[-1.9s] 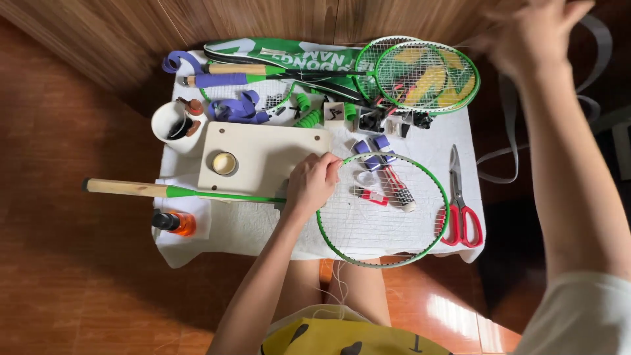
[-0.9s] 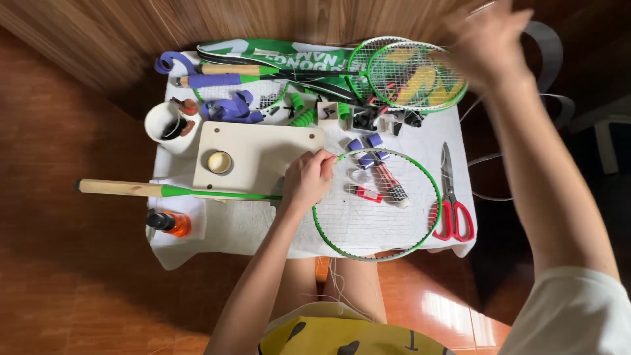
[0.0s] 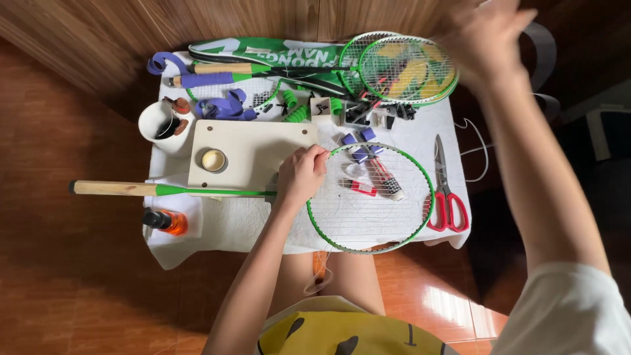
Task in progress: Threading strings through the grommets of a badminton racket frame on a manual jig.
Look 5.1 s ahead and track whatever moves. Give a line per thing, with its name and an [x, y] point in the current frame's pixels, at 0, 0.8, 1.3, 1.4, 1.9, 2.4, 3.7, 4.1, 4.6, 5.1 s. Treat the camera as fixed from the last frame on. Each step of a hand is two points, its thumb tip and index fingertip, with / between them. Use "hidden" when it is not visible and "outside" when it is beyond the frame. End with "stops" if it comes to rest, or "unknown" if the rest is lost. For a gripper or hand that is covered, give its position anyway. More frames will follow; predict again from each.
white racket string: [481, 138] [513, 83] [465, 104] [466, 100] [499, 42] [440, 89] [437, 90] [433, 70] [387, 104] [343, 96]
left hand: [326, 153]/[323, 156] [324, 152]/[322, 155] [324, 150]/[322, 154] [323, 151]/[321, 154] [325, 151]/[323, 154] [326, 150]/[324, 153] [323, 148]/[320, 151] [324, 148]/[322, 152] [340, 135]/[343, 134] [327, 156]/[317, 159]
right hand: [448, 46]/[464, 21] [441, 49]/[439, 49] [342, 146]/[335, 139] [339, 143]/[333, 141] [414, 58]/[405, 57] [353, 129]/[342, 128] [337, 137]/[337, 139] [348, 106]/[343, 114] [356, 131]/[360, 125] [328, 113]/[323, 125]

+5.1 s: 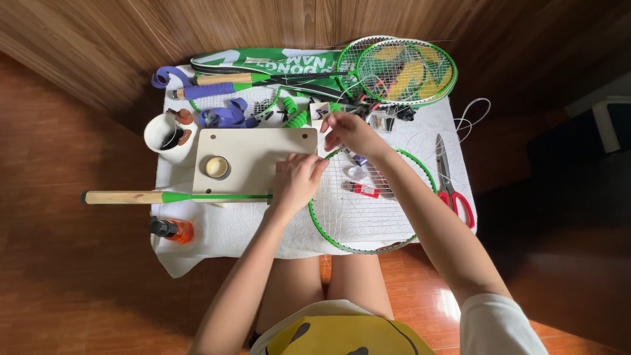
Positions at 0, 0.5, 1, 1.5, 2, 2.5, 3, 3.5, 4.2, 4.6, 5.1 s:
white racket string: [340, 104] [333, 101] [328, 98] [328, 97] [334, 95] [335, 95] [333, 96] [331, 90] [315, 89] [346, 89] [337, 116]
left hand: [326, 163]/[317, 167] [326, 164]/[318, 170] [328, 223]/[338, 199] [318, 236]/[337, 222] [316, 232]/[334, 219] [324, 224]/[337, 200] [323, 213]/[332, 200] [317, 156]/[314, 151] [325, 159]/[320, 167] [341, 139]/[340, 138] [337, 114]/[337, 114]
right hand: [326, 121]/[322, 133] [333, 110]/[333, 121] [327, 107]/[327, 119] [327, 106]/[328, 118] [331, 101]/[327, 113] [332, 95]/[329, 112] [331, 95]/[327, 113] [330, 89]/[325, 105] [326, 106]/[320, 106] [344, 79]/[340, 93] [331, 143]/[332, 137]

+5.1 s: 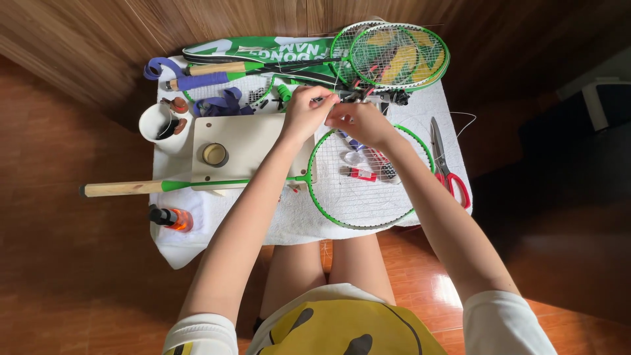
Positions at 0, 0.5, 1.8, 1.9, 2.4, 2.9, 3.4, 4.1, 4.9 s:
white racket string: [333, 99] [313, 82] [310, 83] stops
left hand: [333, 97]/[332, 97] [307, 163]/[319, 155] [311, 181]/[333, 179] [311, 184]/[332, 181] [311, 203]/[332, 201] [310, 197]/[332, 197] [310, 182]/[333, 175] [311, 184]/[335, 181] [315, 211]/[338, 211]
right hand: [328, 126]/[328, 120] [330, 114]/[335, 112] stops

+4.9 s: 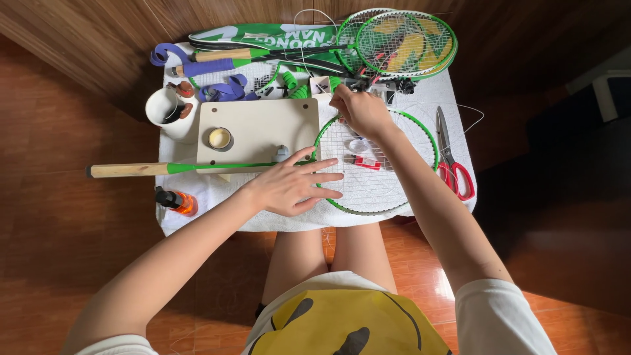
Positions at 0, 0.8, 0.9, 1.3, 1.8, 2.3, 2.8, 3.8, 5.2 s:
white racket string: [309, 73] [307, 74] [307, 73] [307, 75] [306, 75] [306, 75] [323, 65] [356, 76] [340, 92]
left hand: [317, 199]/[340, 199] [316, 192]/[338, 188] [317, 185]/[339, 178] [316, 173]/[340, 169] [316, 160]/[340, 156] [315, 151]/[337, 149] [321, 126]/[322, 129] [321, 130]/[318, 137] [309, 146]/[320, 150]
right hand: [333, 104]/[339, 99] [331, 104]/[338, 99] [331, 104]/[338, 99] [332, 105]/[339, 100] [332, 106]/[338, 101] [331, 105]/[337, 101] [324, 79]/[322, 89] [366, 80]/[363, 81] [349, 105]/[342, 105]

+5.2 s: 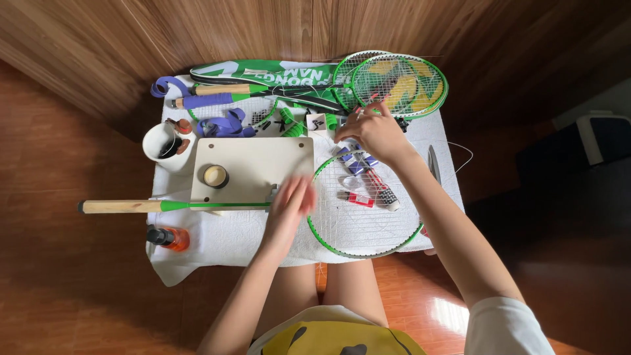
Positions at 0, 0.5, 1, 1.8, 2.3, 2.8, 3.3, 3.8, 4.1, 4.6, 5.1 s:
white racket string: [337, 128] [335, 134] [334, 133] [334, 134] [335, 135] [333, 136] [329, 138] [329, 137] [330, 137] [331, 137] [332, 146]
left hand: [305, 183]/[315, 186] [283, 269]/[295, 278] [290, 265]/[302, 271] [333, 194]/[343, 185] [330, 179]/[341, 162] [323, 176]/[337, 160] stops
right hand: [345, 141]/[338, 141] [347, 134]/[339, 142] [348, 136]/[341, 144] [348, 131]/[341, 141] [346, 130]/[340, 140] [346, 131]/[340, 140] [337, 132]/[334, 142] [339, 131]/[334, 141] [341, 132]/[336, 142] [341, 130]/[336, 140] [341, 143]/[338, 152]

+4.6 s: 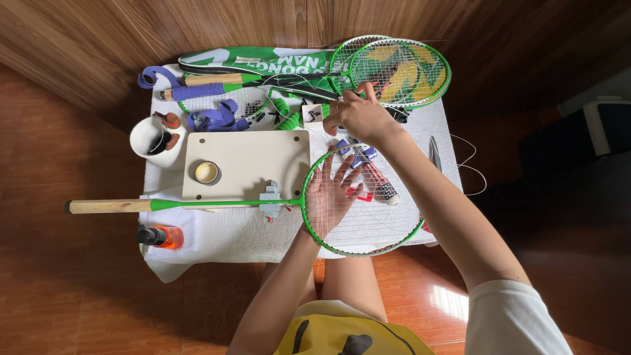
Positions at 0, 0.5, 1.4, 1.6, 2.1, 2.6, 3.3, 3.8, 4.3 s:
white racket string: [327, 128] [328, 138] [329, 142] [327, 140] [329, 145] [329, 143] [331, 149] [333, 156] [333, 158]
left hand: [316, 166]/[334, 149] [315, 170]/[335, 152] [311, 175]/[333, 156] [313, 173]/[334, 155] [314, 173]/[336, 154] [311, 177]/[338, 160] [311, 176]/[338, 161] [307, 182]/[336, 164] [306, 183]/[337, 168]
right hand: [338, 121]/[332, 131] [338, 134]/[335, 144] [334, 144]/[330, 144] [330, 137]/[330, 139] [332, 152]/[333, 147] [334, 143]/[329, 146] [336, 160]/[328, 149] [339, 169]/[326, 151] [340, 170]/[326, 141]

